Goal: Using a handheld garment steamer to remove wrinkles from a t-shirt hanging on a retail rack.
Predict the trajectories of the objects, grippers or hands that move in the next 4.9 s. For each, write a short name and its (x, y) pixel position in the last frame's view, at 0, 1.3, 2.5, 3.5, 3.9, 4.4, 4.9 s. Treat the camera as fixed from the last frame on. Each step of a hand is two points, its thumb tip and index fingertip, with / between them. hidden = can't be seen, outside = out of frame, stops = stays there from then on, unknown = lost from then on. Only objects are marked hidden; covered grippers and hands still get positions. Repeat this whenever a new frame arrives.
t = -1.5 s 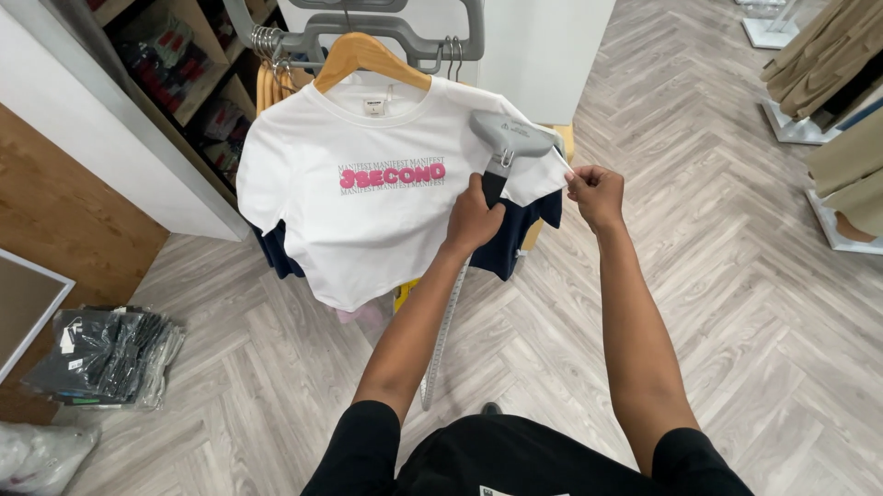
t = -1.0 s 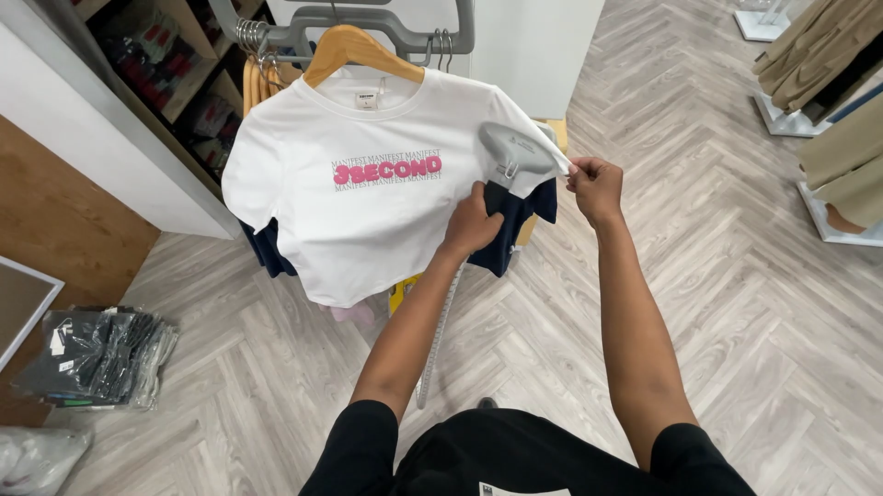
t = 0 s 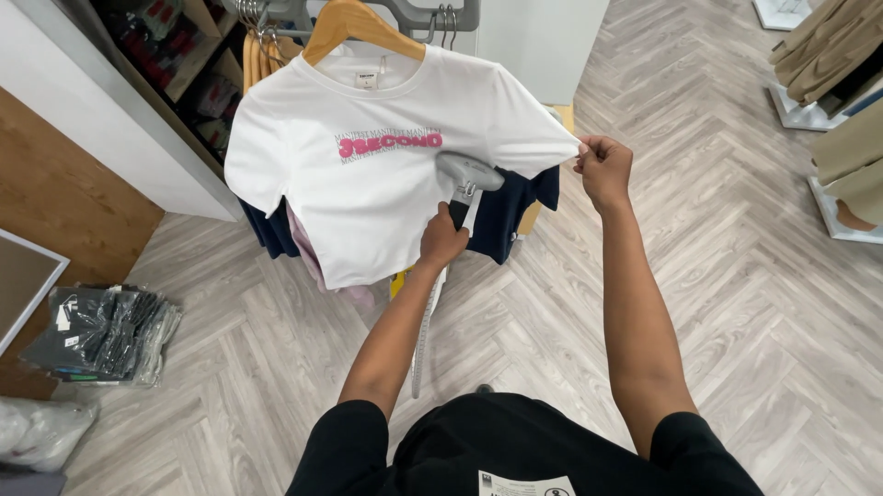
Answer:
gray handheld steamer head: (468, 176) (398, 194) (477, 190) (471, 185) (454, 180) (449, 194) (445, 199)
white t-shirt with pink logo: (385, 161) (379, 157) (397, 159) (402, 157) (414, 156) (425, 154) (428, 149)
left hand: (461, 229)/(449, 208) (413, 249)/(393, 233) (464, 246)/(455, 227) (462, 240)/(453, 223) (453, 240)/(437, 217) (448, 250)/(437, 234) (446, 251)/(432, 234)
right hand: (583, 143)/(578, 141) (461, 151)/(484, 149) (510, 166)/(516, 169) (523, 170)/(530, 177) (547, 147)/(542, 153) (555, 139)/(551, 143) (557, 133)/(552, 140)

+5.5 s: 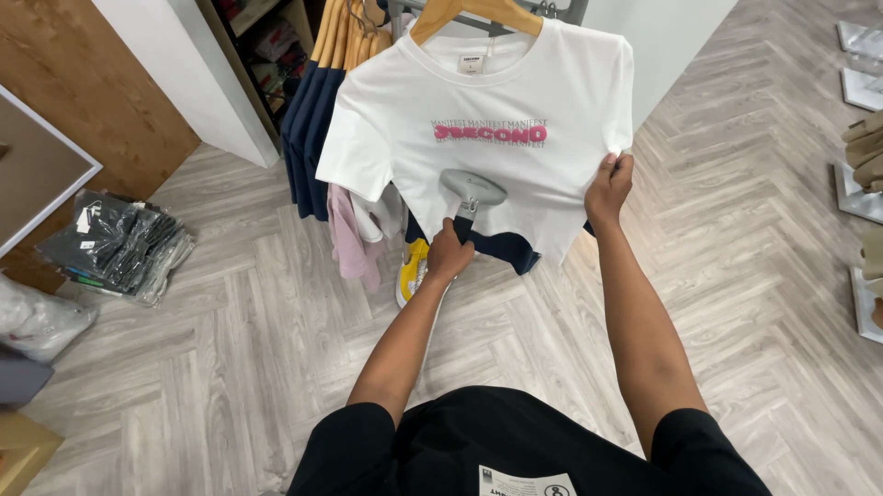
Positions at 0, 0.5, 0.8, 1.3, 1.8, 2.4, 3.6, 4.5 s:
gray handheld steamer head: (472, 192) (466, 177) (467, 166) (463, 132) (461, 156) (431, 189) (409, 252) (390, 296)
white t-shirt with pink logo: (486, 142) (478, 138) (478, 138) (489, 139) (488, 136) (470, 154) (469, 198) (446, 177)
left hand: (469, 244)/(455, 224) (464, 230)/(448, 211) (467, 231)/(453, 207) (404, 177)/(391, 175) (396, 202)/(383, 192) (367, 221)/(370, 219) (386, 331)/(378, 346) (357, 335)/(356, 335)
right hand: (619, 156)/(611, 165) (545, 179)/(559, 183) (463, 191)/(473, 203) (450, 174)/(455, 186) (445, 194)/(448, 208) (425, 226)/(432, 243) (414, 298)/(426, 292) (398, 330)/(411, 333)

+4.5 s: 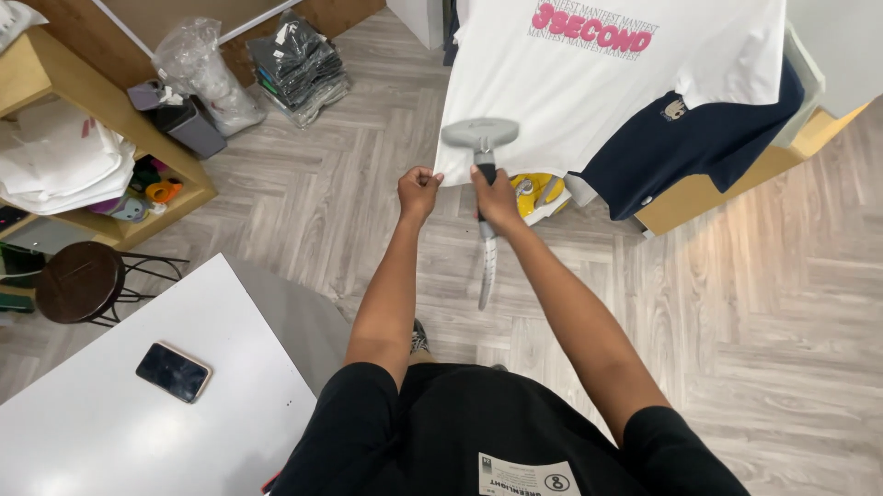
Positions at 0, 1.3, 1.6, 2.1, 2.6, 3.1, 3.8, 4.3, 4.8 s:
gray handheld steamer head: (480, 136) (465, 95) (459, 101) (459, 94) (461, 84) (495, 70) (513, 37) (520, 59) (537, 120)
white t-shirt with pink logo: (579, 52) (553, 30) (546, 20) (535, 18) (526, 15) (523, 13) (548, 11) (548, 11) (553, 20)
left hand: (439, 176)/(438, 177) (406, 134)/(411, 133) (399, 126)/(404, 125) (383, 118)/(388, 116) (370, 108)/(376, 106) (365, 106)/(371, 103) (471, 128)/(483, 97) (511, 113)/(499, 98) (517, 162)/(509, 150)
right hand: (474, 165)/(482, 180) (450, 122)/(456, 141) (445, 127)/(452, 148) (445, 127)/(449, 146) (445, 120)/(450, 139) (473, 105)/(473, 126) (489, 78)/(496, 89) (577, 104)/(606, 106) (583, 128)/(584, 132)

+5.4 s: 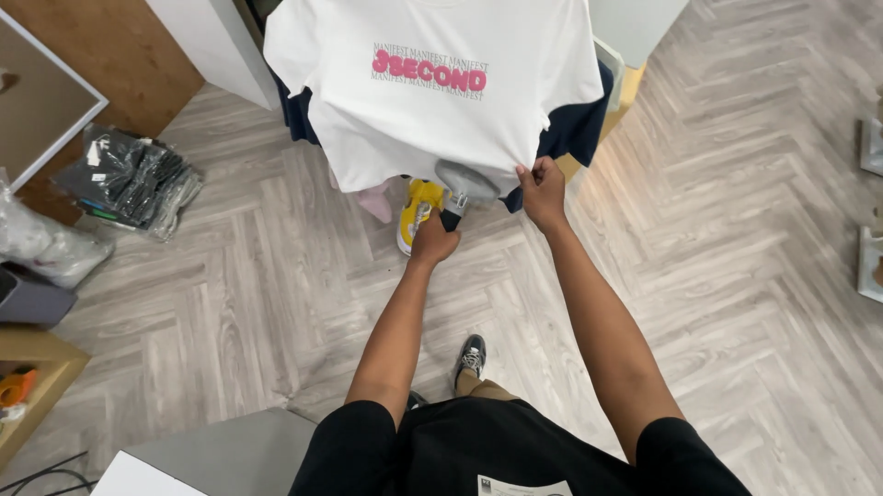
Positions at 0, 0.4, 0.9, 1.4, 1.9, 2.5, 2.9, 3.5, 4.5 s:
gray handheld steamer head: (465, 185) (479, 194) (479, 207) (478, 203) (493, 213) (491, 213) (492, 215) (473, 216) (467, 207)
white t-shirt with pink logo: (430, 84) (425, 106) (424, 103) (419, 100) (427, 93) (420, 100) (417, 99) (419, 108) (444, 104)
left hand: (454, 236)/(444, 220) (462, 254)/(455, 235) (459, 262)/(453, 245) (457, 256)/(451, 238) (463, 257)/(459, 235) (468, 263)/(461, 241) (465, 265)/(459, 245) (453, 264)/(449, 248) (446, 261)/(442, 245)
right hand: (523, 166)/(527, 171) (535, 179)/(539, 181) (547, 168)/(545, 168) (507, 183)/(518, 185) (527, 196)/(533, 189) (527, 198)/(532, 194) (528, 194)/(532, 194) (557, 183)/(552, 179) (596, 181)/(595, 184)

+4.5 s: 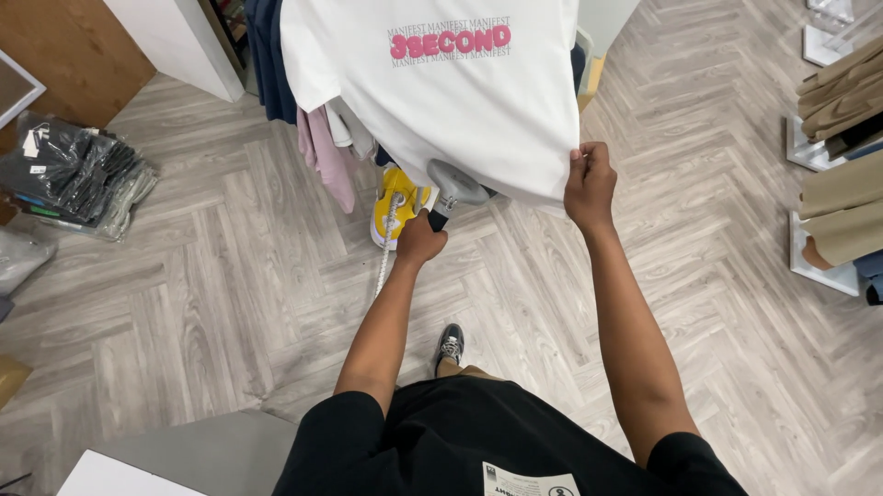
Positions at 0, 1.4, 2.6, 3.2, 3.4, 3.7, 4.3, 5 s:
gray handheld steamer head: (455, 186) (484, 192) (494, 94) (487, 66) (484, 112) (492, 93) (504, 60) (504, 38)
white t-shirt with pink logo: (450, 66) (436, 68) (432, 66) (421, 58) (422, 56) (422, 60) (404, 55) (402, 64)
left hand: (438, 239)/(432, 224) (455, 237)/(454, 225) (469, 161)/(463, 146) (472, 138)/(466, 127) (474, 166)/(466, 159) (476, 149)/(471, 142) (492, 115)/(485, 107) (493, 103)/(484, 92)
right hand: (581, 152)/(579, 155) (530, 177)/(530, 192) (517, 179)/(522, 179) (501, 177)/(506, 177) (503, 175)/(508, 176) (504, 178)/(508, 177) (493, 163)/(497, 164) (486, 158)/(490, 162)

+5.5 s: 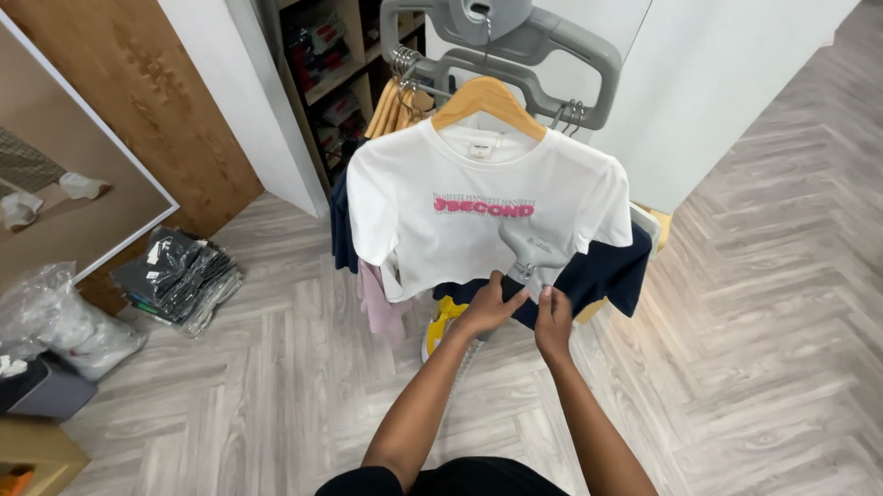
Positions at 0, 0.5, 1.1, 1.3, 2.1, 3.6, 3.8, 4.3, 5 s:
gray handheld steamer head: (531, 251) (532, 130) (565, 46) (583, 41) (467, 276) (588, 183) (532, 146) (508, 115) (423, 179)
white t-shirt with pink logo: (480, 218) (480, 218) (470, 204) (465, 209) (413, 354) (445, 299) (438, 254) (469, 216) (476, 219)
wooden hanger: (486, 99) (486, 99) (486, 77) (486, 105) (434, 329) (436, 180) (451, 108) (464, 83) (470, 103)
left hand: (526, 291)/(505, 279) (472, 142)/(463, 110) (486, 102)/(482, 78) (489, 134)/(488, 108) (445, 344)/(438, 349) (423, 192)/(405, 168) (438, 130)/(420, 105) (454, 105)/(434, 77) (355, 188)/(349, 186)
right hand: (544, 287)/(542, 289) (496, 164)/(495, 178) (486, 89)/(504, 102) (505, 85)/(521, 96) (448, 311)/(458, 312) (540, 231)/(550, 226) (503, 201)/(518, 199) (480, 164)/(493, 166) (405, 219)/(418, 220)

